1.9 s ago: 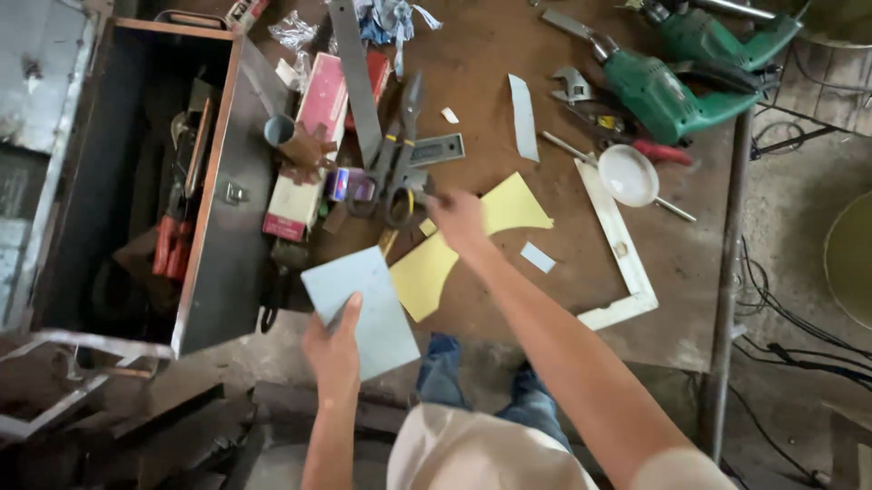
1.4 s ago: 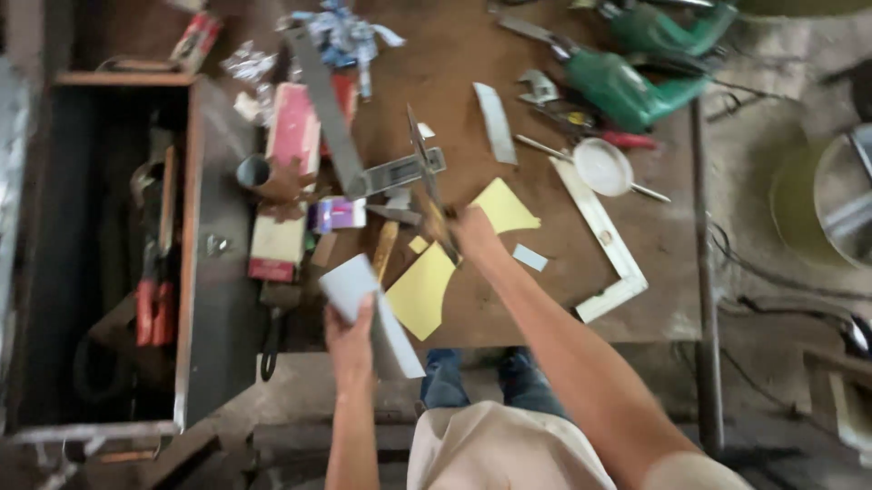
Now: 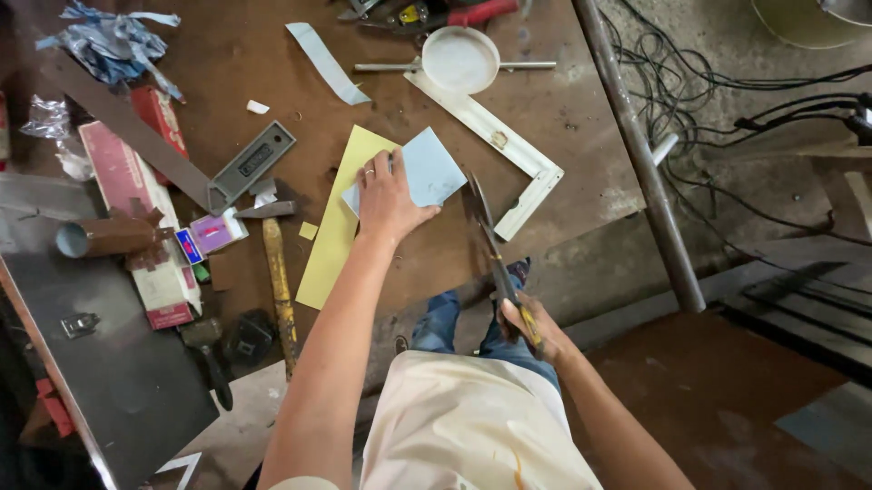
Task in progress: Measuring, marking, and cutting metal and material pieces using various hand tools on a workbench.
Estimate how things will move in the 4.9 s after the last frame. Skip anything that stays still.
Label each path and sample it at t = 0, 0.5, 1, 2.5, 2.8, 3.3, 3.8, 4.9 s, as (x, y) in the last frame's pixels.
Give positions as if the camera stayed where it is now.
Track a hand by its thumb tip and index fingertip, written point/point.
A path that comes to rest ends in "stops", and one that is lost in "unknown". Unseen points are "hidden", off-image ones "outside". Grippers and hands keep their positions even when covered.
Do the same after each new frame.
light blue rectangular metal sheet: (413, 174) (422, 174) (424, 175) (424, 199) (425, 200) (398, 170) (401, 188) (402, 203)
black and yellow tin snips: (496, 259) (498, 256) (500, 253) (498, 236) (498, 237) (495, 246) (477, 245) (476, 247)
left hand: (436, 212)/(394, 149) (442, 213)/(404, 149) (444, 212)/(405, 149) (429, 242)/(426, 165) (427, 244)/(425, 167) (404, 171)/(378, 162) (394, 196)/(375, 182) (395, 213)/(378, 206)
right hand: (504, 303)/(503, 315) (501, 298)/(494, 292) (501, 295)/(498, 294) (499, 281)/(498, 282) (498, 281)/(508, 291) (491, 286)/(506, 299) (475, 287)/(476, 297) (472, 288)/(483, 300)

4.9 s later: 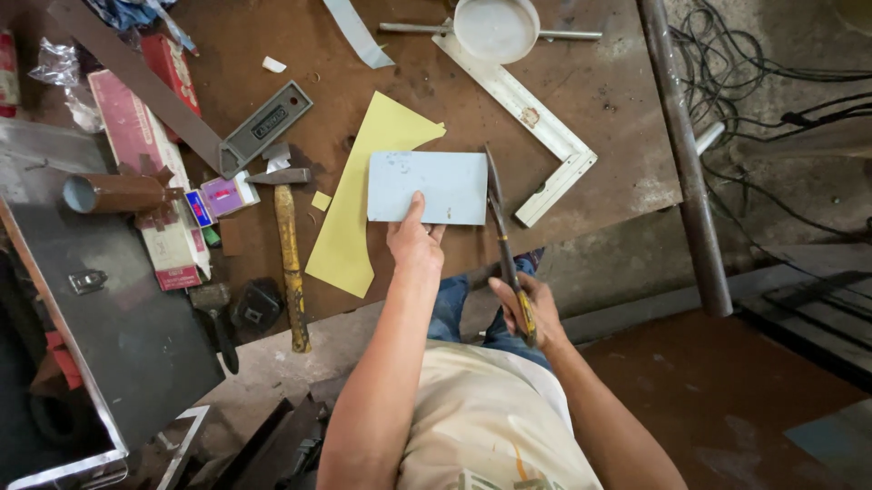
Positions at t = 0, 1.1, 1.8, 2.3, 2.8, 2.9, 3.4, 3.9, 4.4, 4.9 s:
light blue rectangular metal sheet: (428, 188) (427, 161) (429, 166) (431, 206) (426, 217) (425, 211) (432, 227) (434, 223) (440, 220) (443, 177)
black and yellow tin snips: (503, 242) (503, 243) (502, 248) (473, 214) (451, 236) stops
left hand: (420, 198)/(402, 189) (430, 177)/(414, 165) (424, 180)/(403, 164) (409, 189)/(419, 185) (402, 200)/(412, 192) (410, 200)/(415, 190) (407, 200)/(376, 167) (428, 201)/(426, 189) (434, 196)/(432, 190) (389, 191)/(362, 178)
right hand: (493, 284)/(503, 297) (494, 283)/(496, 292) (496, 281)/(506, 293) (481, 239)/(489, 206) (456, 197)/(465, 190) (448, 190)/(453, 187) (439, 198)/(442, 188) (447, 197)/(449, 186) (449, 191)/(456, 182) (463, 164)/(467, 165)

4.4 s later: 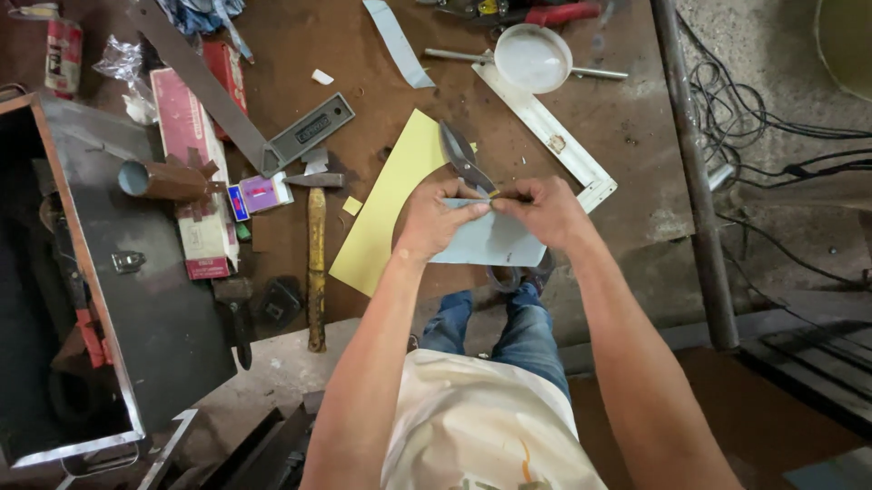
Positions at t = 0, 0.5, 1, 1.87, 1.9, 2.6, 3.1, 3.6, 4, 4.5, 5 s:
light blue rectangular metal sheet: (488, 235) (490, 192) (454, 202) (462, 199) (461, 198) (432, 204) (405, 194) (397, 224) (453, 197) (407, 172) (454, 176)
black and yellow tin snips: (476, 177) (476, 177) (476, 177) (476, 177) (476, 177) (476, 177) (476, 177) (476, 177) (504, 189) (501, 150) (594, 201)
white L-shaped square: (556, 143) (556, 143) (556, 143) (556, 143) (556, 143) (571, 143) (569, 161) (412, 76) stops
round white plastic lid: (533, 59) (533, 59) (533, 59) (533, 59) (533, 59) (533, 59) (533, 59) (533, 59) (533, 59) (533, 59) (519, 70)
left hand: (486, 212)/(483, 206) (441, 202)/(411, 187) (462, 209)/(422, 188) (484, 228)/(423, 170) (483, 226)/(422, 172) (459, 233)/(390, 177) (444, 213)/(364, 179) (440, 228)/(363, 210) (478, 212)/(449, 191) (436, 179)/(395, 156) (493, 191)/(436, 157)
right hand: (500, 207)/(505, 200) (513, 183)/(515, 183) (482, 212)/(483, 208) (487, 216)/(484, 221) (487, 216)/(485, 221) (597, 189)/(647, 175) (617, 189)/(625, 168) (489, 175)/(504, 157) (493, 220)/(517, 191) (472, 180)/(505, 153) (548, 86)/(552, 73)

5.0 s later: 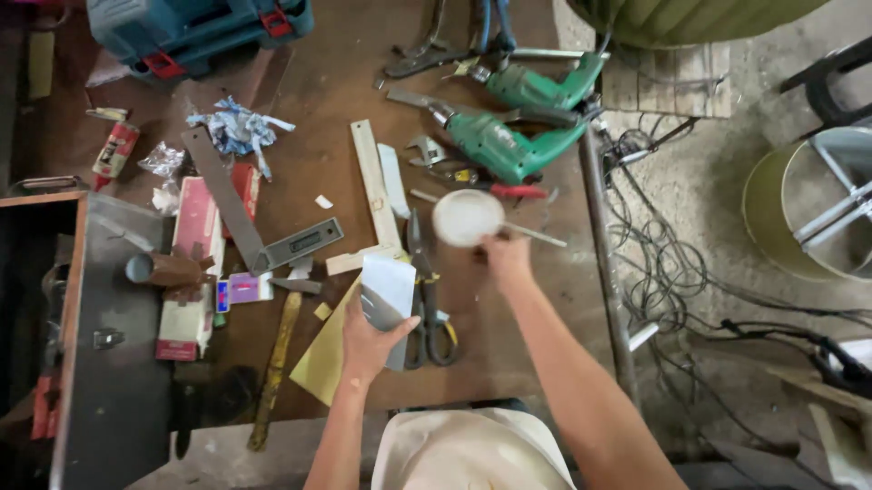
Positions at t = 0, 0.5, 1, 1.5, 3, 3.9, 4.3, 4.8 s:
light blue rectangular metal sheet: (387, 304) (435, 297) (456, 291) (462, 290) (471, 353) (618, 395) (606, 399) (602, 412)
round white plastic lid: (467, 218) (425, 214) stops
thin metal rod: (515, 229) (488, 244) stops
bent flat metal bar with black handle: (490, 116) (490, 116) (490, 116) (489, 127) (554, 351) (743, 470) (734, 473) (764, 483)
left hand: (417, 321)/(375, 285) (460, 321)/(402, 277) (473, 328)/(419, 273) (484, 326)/(425, 272) (461, 337)/(484, 335) (606, 392)/(600, 389) (595, 392)/(589, 386) (591, 408)/(587, 403)
right hand: (487, 235)/(492, 225) (533, 227)/(537, 226) (478, 286)/(480, 288) (531, 156)/(538, 145) (565, 417)/(571, 425) outside outside outside

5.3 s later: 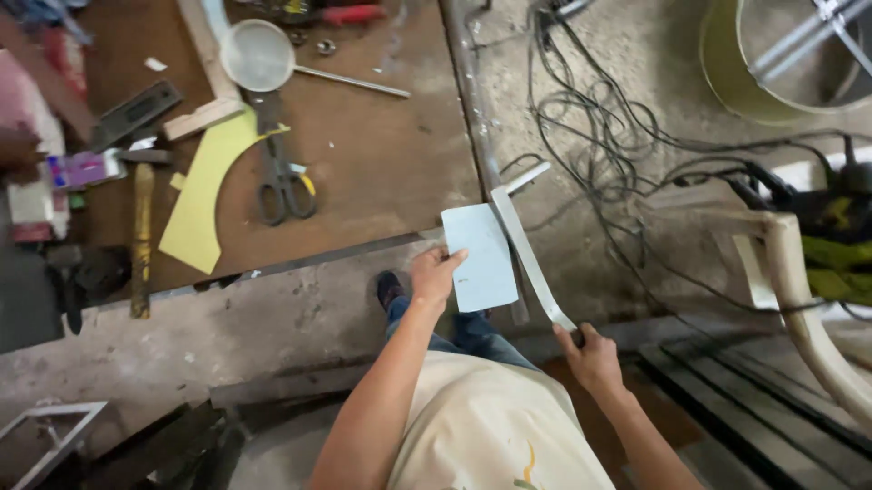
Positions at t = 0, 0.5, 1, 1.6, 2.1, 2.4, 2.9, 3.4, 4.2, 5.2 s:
light blue rectangular metal sheet: (480, 257) (360, 239) (292, 167) (172, 223) (161, 148) (150, 109) (199, 107) (226, 115) (239, 150) (176, 159)
black and yellow tin snips: (275, 157) (275, 157) (275, 157) (275, 157) (296, 152) (290, 146) (310, 165) (319, 174) (318, 191) (284, 195)
bent flat metal bar with black handle: (533, 272) (349, 166) (121, 24) stops
left hand: (461, 254)/(459, 253) (339, 239)/(340, 235) (276, 166)/(278, 159) (143, 217)/(154, 220) (130, 130)/(142, 131) (127, 90)/(138, 84) (172, 87)/(184, 80) (201, 92)/(217, 84) (217, 131)/(232, 125) (145, 141)/(162, 134)
right hand: (554, 326)/(575, 334) (420, 210)/(442, 205) (363, 111)/(385, 109) (254, 121)/(269, 112) (281, 196)/(304, 162) (273, 189)/(303, 149) (294, 185)/(318, 204) (298, 220)/(325, 202) (309, 237)/(333, 223) (315, 225)/(324, 184)

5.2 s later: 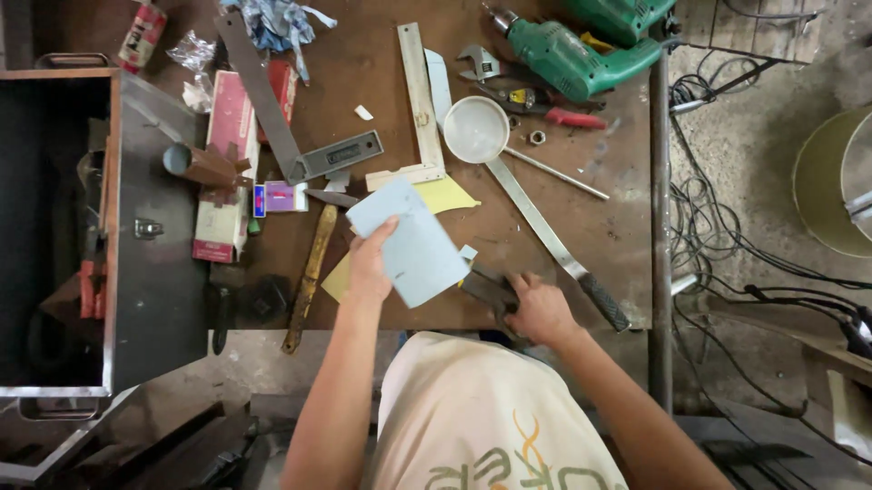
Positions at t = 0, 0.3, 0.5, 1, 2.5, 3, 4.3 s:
light blue rectangular metal sheet: (409, 241) (443, 206) (469, 209) (520, 198) (516, 223) (545, 244) (531, 251)
left hand: (393, 223)/(397, 213) (425, 195)/(427, 183) (452, 191)/(455, 179) (451, 176)/(455, 173) (500, 183)/(483, 196) (541, 208)/(524, 214) (516, 196)/(492, 211)
right hand: (503, 317)/(514, 278) (524, 286)/(524, 262) (534, 236)/(534, 234) (588, 210)/(580, 206) (562, 236)/(558, 235) (600, 261)/(597, 262) (596, 268)/(590, 268)

